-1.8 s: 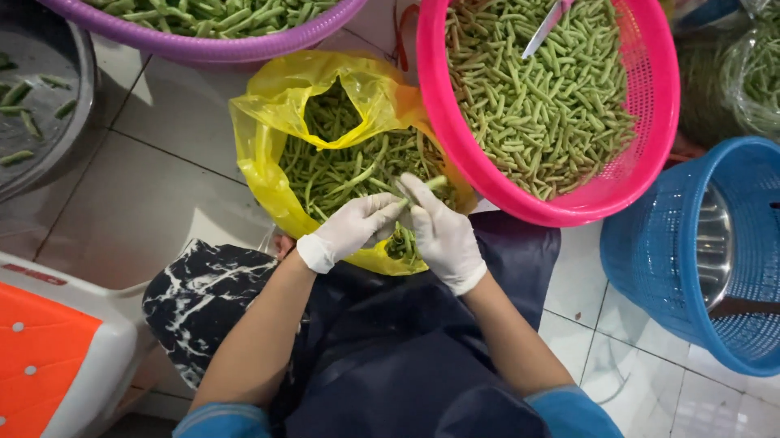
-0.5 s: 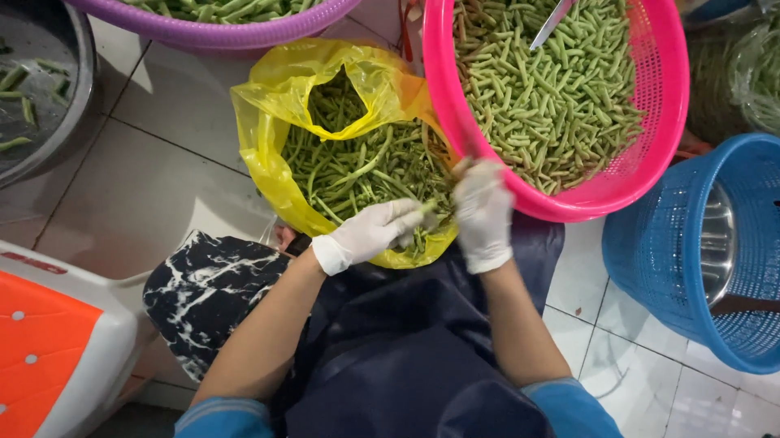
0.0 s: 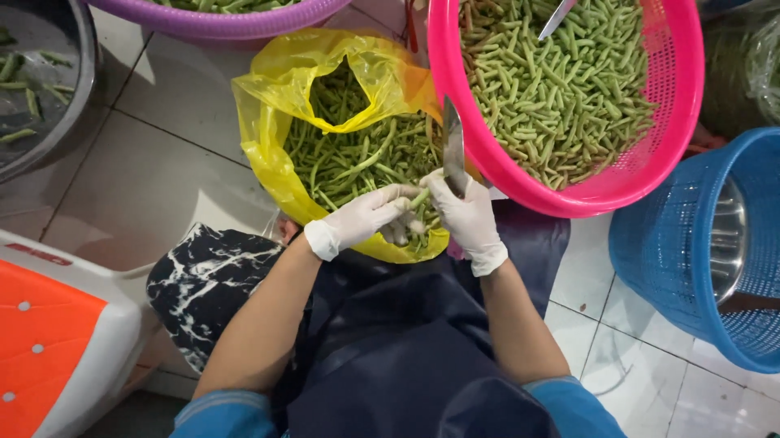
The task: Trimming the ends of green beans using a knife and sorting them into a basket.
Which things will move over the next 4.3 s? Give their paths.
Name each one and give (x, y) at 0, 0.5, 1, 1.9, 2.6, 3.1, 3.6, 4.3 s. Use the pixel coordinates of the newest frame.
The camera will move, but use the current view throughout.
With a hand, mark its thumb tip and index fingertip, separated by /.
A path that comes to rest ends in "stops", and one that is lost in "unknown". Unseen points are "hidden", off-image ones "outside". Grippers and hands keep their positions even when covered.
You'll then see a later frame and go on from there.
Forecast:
knife with pink handle: (455, 176) (523, 146) (609, 109) (445, 181) (449, 156) (433, 166) (447, 182) (531, 196)
green bean: hidden hidden hidden (411, 175) (412, 173) (416, 177) (421, 180) (334, 142)
left hand: (411, 202)/(425, 195) (402, 192)/(410, 205) (481, 138)/(488, 82) (384, 172)/(378, 162) (411, 175)/(412, 180) (418, 183)/(417, 183) (421, 184)/(415, 181) (316, 122)/(336, 124)
right hand: (428, 178)/(429, 178) (426, 194)/(413, 169) (616, 116)/(647, 91) (430, 185)/(432, 172) (464, 166)/(451, 142) (444, 175)/(426, 170) (460, 170)/(431, 186) (526, 196)/(503, 176)

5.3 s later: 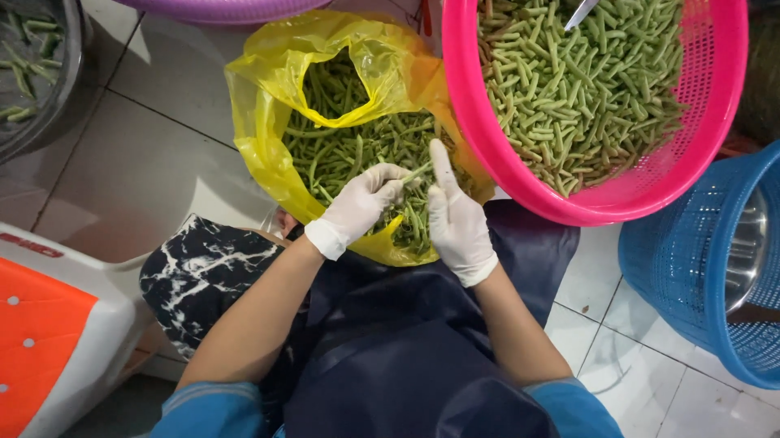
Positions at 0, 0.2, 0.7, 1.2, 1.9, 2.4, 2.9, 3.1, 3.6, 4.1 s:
knife with pink handle: hidden hidden (451, 181) (453, 161) (585, 133) (450, 166) (482, 160) (481, 160) (480, 174) (458, 175)
green bean: (407, 178) (413, 180) (390, 159) (412, 183) hidden hidden hidden hidden hidden hidden
green bean: hidden hidden hidden hidden hidden hidden hidden hidden (345, 142) (408, 189)
left hand: (401, 183)/(412, 180) (407, 187)/(417, 177) (391, 160)/(407, 155) (406, 188)/(412, 198) (361, 176)/(344, 165) (403, 183)/(387, 179) (320, 144)/(315, 137) (318, 142)/(304, 132) (342, 160)/(341, 143) (388, 190)/(394, 184)
right hand: (434, 188)/(437, 144) (432, 179)/(426, 160) (465, 158)/(431, 172) (432, 164)/(439, 149) (589, 147)/(625, 112) (418, 171)/(429, 155) (451, 154)/(446, 163) (457, 154)/(455, 154) (454, 171)/(457, 156) (431, 177)/(432, 169)

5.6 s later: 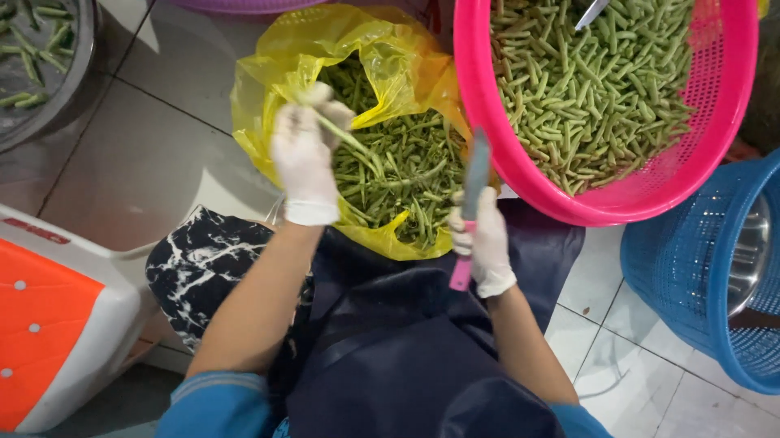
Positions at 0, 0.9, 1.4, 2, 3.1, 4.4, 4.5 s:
knife with pink handle: (470, 209) (477, 168) (485, 170) (458, 195) (599, 141) (461, 176) (459, 177)
green bean: (341, 134) (419, 170) (419, 183) (431, 194) hidden hidden hidden
left hand: (312, 104)/(330, 92) (409, 186)/(414, 185) (415, 191)/(428, 177) (418, 198)/(431, 194) (337, 164)/(327, 146) (421, 195)/(428, 188) (418, 193)/(428, 189)
right hand: (490, 186)/(453, 197) (476, 176)/(482, 138) (508, 172)/(486, 160) (420, 195)/(434, 186) (601, 144)/(643, 117) (474, 178)/(452, 164) (471, 178)/(450, 160)

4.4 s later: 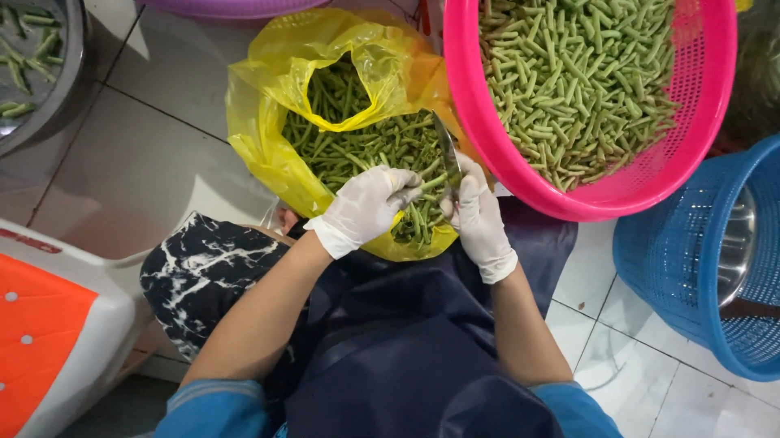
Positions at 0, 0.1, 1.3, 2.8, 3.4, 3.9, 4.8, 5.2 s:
knife with pink handle: (453, 174) (451, 175) (454, 178) (463, 167) (463, 185) (489, 178) (448, 179) (432, 179)
green bean: (427, 185) (427, 185) (385, 161) (431, 191) (430, 198) (425, 185) (413, 190) (423, 206)
left hand: (415, 194)/(421, 186) (412, 191)/(421, 187) (379, 163)/(400, 144) (406, 194)/(422, 187) (418, 205)/(423, 202) (420, 190)/(426, 196) (412, 191)/(418, 194) (424, 208)/(422, 211)
right hand: (466, 175)/(444, 162) (464, 175)/(443, 159) (441, 186)/(445, 169) (471, 174)/(444, 176) (484, 159)/(434, 183) (460, 179)/(471, 152) (424, 194)/(422, 151) (445, 186)/(434, 184)

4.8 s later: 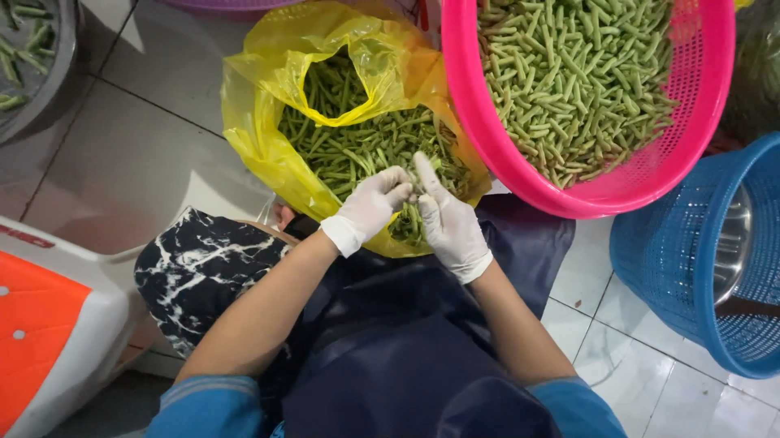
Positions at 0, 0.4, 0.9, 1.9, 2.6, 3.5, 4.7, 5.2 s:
knife with pink handle: (449, 175) (433, 175) (502, 149) (457, 181) (445, 187) (427, 169) (523, 156) (465, 179)
green bean: (413, 186) (423, 202) hidden hidden hidden hidden hidden hidden
green bean: hidden hidden hidden hidden (428, 180) (419, 170) (479, 164) (441, 193)
left hand: (412, 187)/(418, 190) (424, 204)/(422, 207) (354, 110)/(341, 105) (431, 188)/(432, 194) (426, 186)/(429, 179) (404, 175)/(394, 116) (427, 194)/(441, 195) (431, 209)/(431, 209)
right hand: (425, 190)/(423, 146) (445, 182)/(435, 180) (494, 176)/(518, 120) (414, 182)/(428, 164) (457, 174)/(432, 173) (432, 178)/(439, 167) (531, 156)/(488, 157) (475, 166)/(444, 181)

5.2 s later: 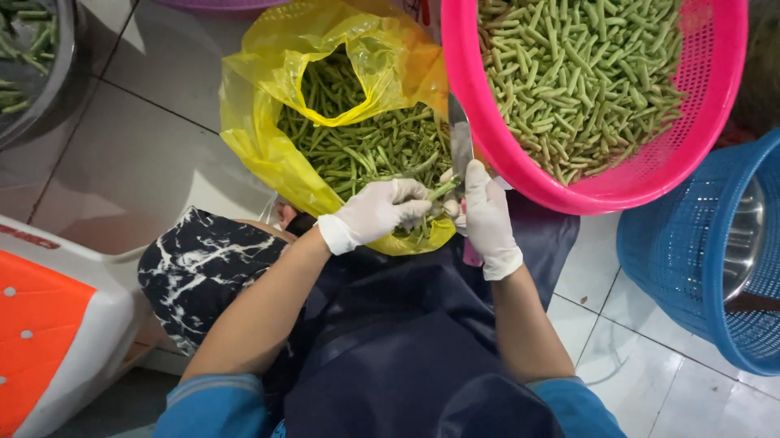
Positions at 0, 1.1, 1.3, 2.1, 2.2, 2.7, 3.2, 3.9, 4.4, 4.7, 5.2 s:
knife with pink handle: (464, 176) (540, 168) (524, 171) (519, 176) (500, 184) (473, 196) (459, 170) (453, 190) (483, 205) (456, 183) (472, 163)
green bean: hidden hidden (345, 145) (429, 166) (426, 174) (413, 179) (414, 158) (426, 178) (327, 134) (327, 109) (426, 180)
left hand: (430, 207)/(430, 206) (329, 154)/(319, 149) (339, 176)/(330, 168) (377, 156)/(373, 160) (388, 148)/(398, 145) (420, 159)/(417, 131) (406, 172)/(406, 172) (422, 182)/(422, 184) (289, 109)/(325, 103) (340, 121)/(331, 87) (421, 191)/(413, 202)
right hand: (474, 163)/(443, 178) (555, 138)/(502, 186) (526, 151)/(492, 174) (480, 160)/(478, 161) (463, 169)/(461, 168) (455, 180)/(448, 179) (474, 182)/(468, 149) (475, 165)/(443, 217) (504, 189)/(466, 191) (467, 184)/(457, 171) (446, 157)/(446, 154)

